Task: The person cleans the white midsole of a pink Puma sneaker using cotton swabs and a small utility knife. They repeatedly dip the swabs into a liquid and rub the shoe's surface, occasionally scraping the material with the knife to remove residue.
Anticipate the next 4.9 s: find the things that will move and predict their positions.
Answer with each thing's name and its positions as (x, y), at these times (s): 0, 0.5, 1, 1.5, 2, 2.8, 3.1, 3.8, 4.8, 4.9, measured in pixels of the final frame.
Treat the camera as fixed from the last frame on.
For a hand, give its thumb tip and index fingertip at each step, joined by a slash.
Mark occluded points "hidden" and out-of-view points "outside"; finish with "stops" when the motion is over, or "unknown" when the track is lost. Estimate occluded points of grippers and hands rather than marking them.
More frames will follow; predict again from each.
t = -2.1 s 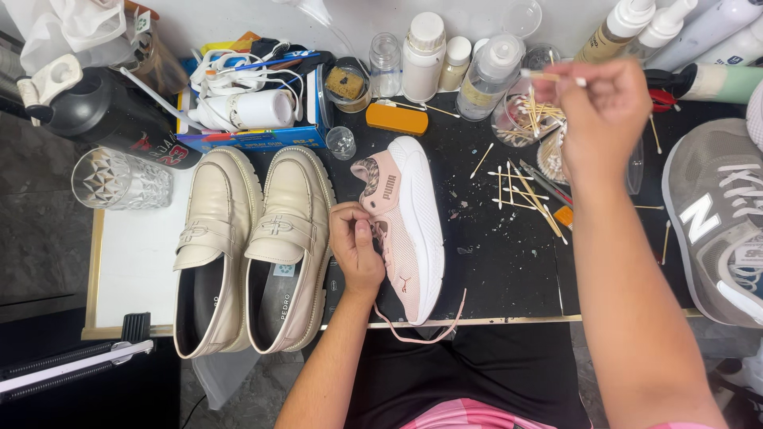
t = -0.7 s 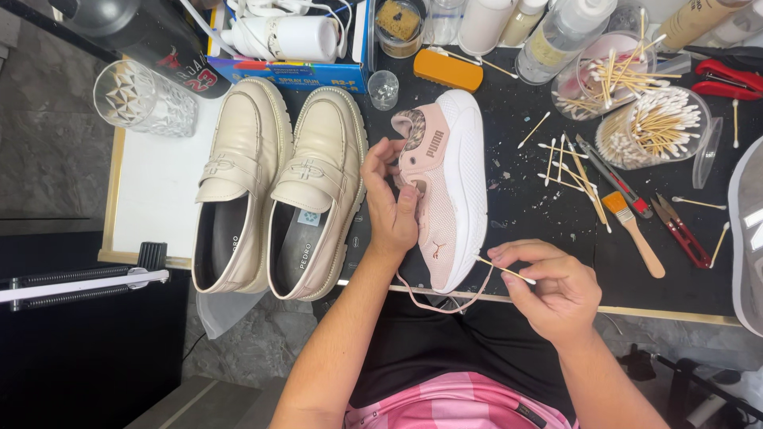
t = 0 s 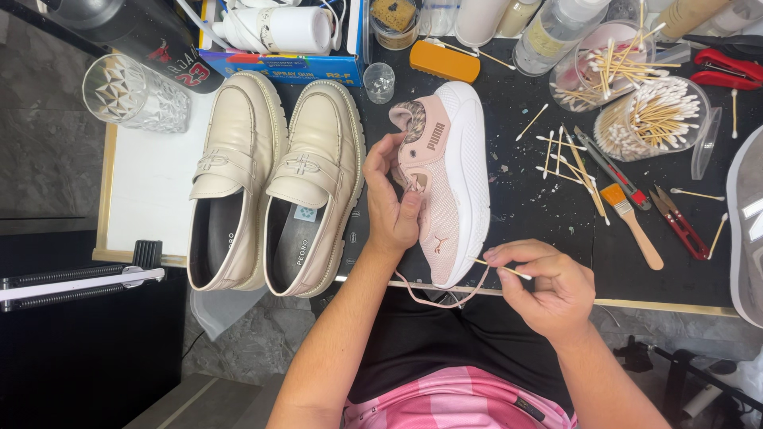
pink Puma sneaker: (447, 181) (448, 184) (449, 181) (467, 171) (474, 171) (476, 169) stops
wooden cotton swab: (502, 268) (507, 269) (506, 259) (544, 240) (551, 237) (549, 248) (549, 251) (549, 252) (553, 254) (551, 244)
left hand: (419, 188)/(387, 138) (419, 186)/(388, 138) (496, 200)/(505, 157) (520, 155)/(525, 125) (535, 150)/(532, 130) (541, 151)/(533, 130) (543, 151)/(534, 132) (548, 149)/(534, 128) (555, 148)/(539, 126) (554, 149)/(538, 128)
right hand: (500, 271)/(520, 267) (504, 272)/(527, 267) (510, 263)/(513, 252) (529, 244)/(538, 235) (534, 236)/(538, 228) (532, 246)/(544, 244) (527, 247)/(542, 245) (529, 246)/(540, 244) (531, 241)/(544, 243) (530, 232)/(543, 234)

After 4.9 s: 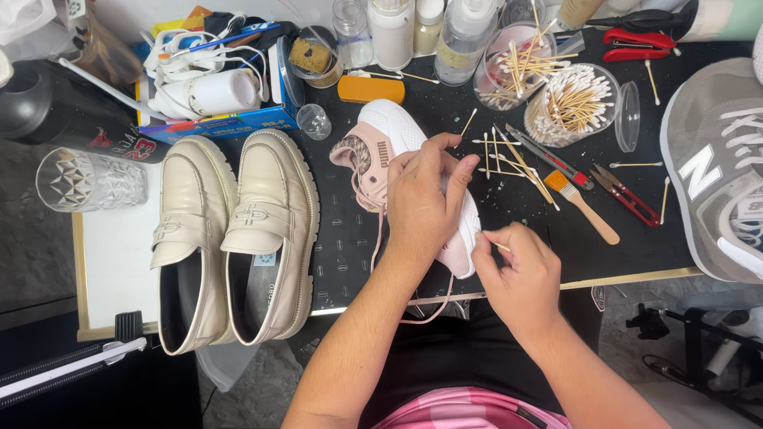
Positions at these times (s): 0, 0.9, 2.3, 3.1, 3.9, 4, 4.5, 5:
wooden cotton swab: (500, 245) (501, 254) (506, 242) (518, 20) (517, 100) (521, 173) (501, 250) (501, 242)
right hand: (479, 237)/(490, 237) (480, 245)/(490, 245) (484, 234)/(487, 236) (521, 23)/(522, 18) (519, 105)/(511, 107) (525, 172)/(516, 171) (487, 249)/(493, 241) (485, 238)/(493, 235)

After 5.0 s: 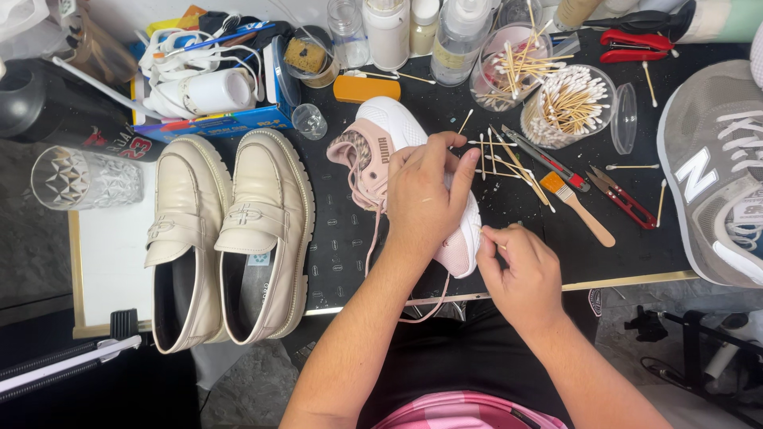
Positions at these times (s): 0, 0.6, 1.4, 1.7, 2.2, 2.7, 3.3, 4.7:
right hand: (483, 239)/(490, 236) (481, 244)/(489, 239) (482, 249)/(491, 246) (482, 249)/(490, 246) (480, 244)/(488, 239) (480, 246)/(488, 243) (482, 245)/(485, 242) (481, 251)/(485, 256)

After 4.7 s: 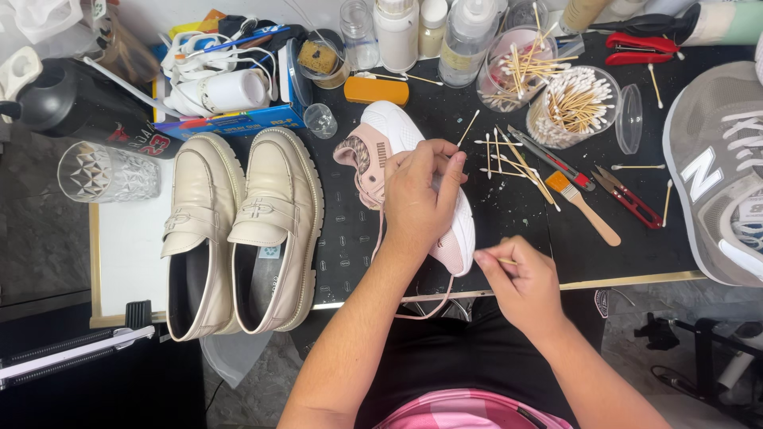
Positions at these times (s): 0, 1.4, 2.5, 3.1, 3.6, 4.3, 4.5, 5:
pink Puma sneaker: (411, 188) (415, 188) (422, 193) (423, 202) (420, 200) (414, 201) (411, 193) (413, 194)
wooden cotton swab: (502, 260) (499, 234) (510, 231) (508, 264) (488, 191) stops
red-handled thread snips: (627, 198) (627, 198) (627, 198) (627, 198) (627, 198) (619, 198) (647, 193) (504, 222)
left hand: (463, 159)/(454, 151) (459, 154)/(455, 150) (475, 155)/(468, 130) (441, 129)/(435, 105) (424, 129)/(422, 119) (424, 127)/(424, 122) (432, 123)/(433, 111) (437, 122)/(439, 125)
right hand: (481, 255)/(485, 259) (478, 231)/(486, 237) (488, 218)/(497, 228) (484, 251)/(494, 262) (524, 202)/(531, 188) (619, 204)/(625, 186) (638, 191)/(642, 180) (486, 236)/(480, 206)

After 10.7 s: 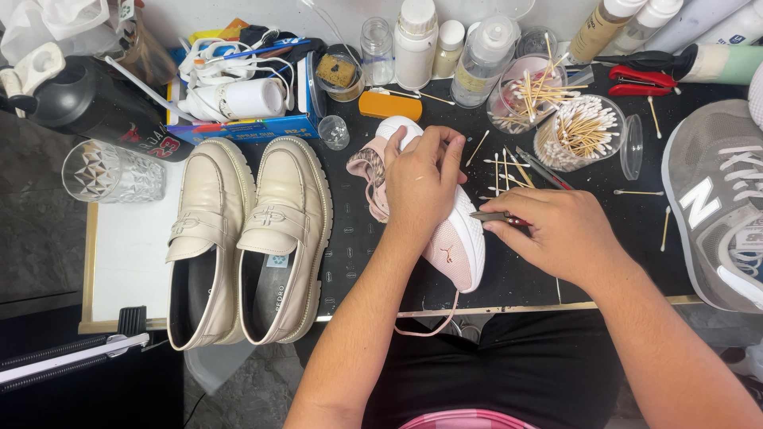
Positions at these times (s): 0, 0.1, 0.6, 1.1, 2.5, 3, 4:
pink Puma sneaker: (428, 204) (427, 204) (428, 203) (428, 204) (415, 204) (400, 216) (409, 217)
red-handled thread snips: (503, 219) (502, 218) (501, 219) (519, 222) (531, 254) stops
left hand: (461, 139)/(458, 140) (460, 139)/(457, 141) (461, 138)/(458, 141) (461, 137)/(458, 139) (371, 189)/(346, 172) (360, 167)/(315, 141) (427, 148)/(384, 101)
right hand: (490, 230)/(488, 212) (490, 230)/(488, 213) (490, 229)/(486, 215) (503, 234)/(501, 206) (447, 293)/(475, 219) (443, 324)/(442, 261) (495, 247)/(495, 238)

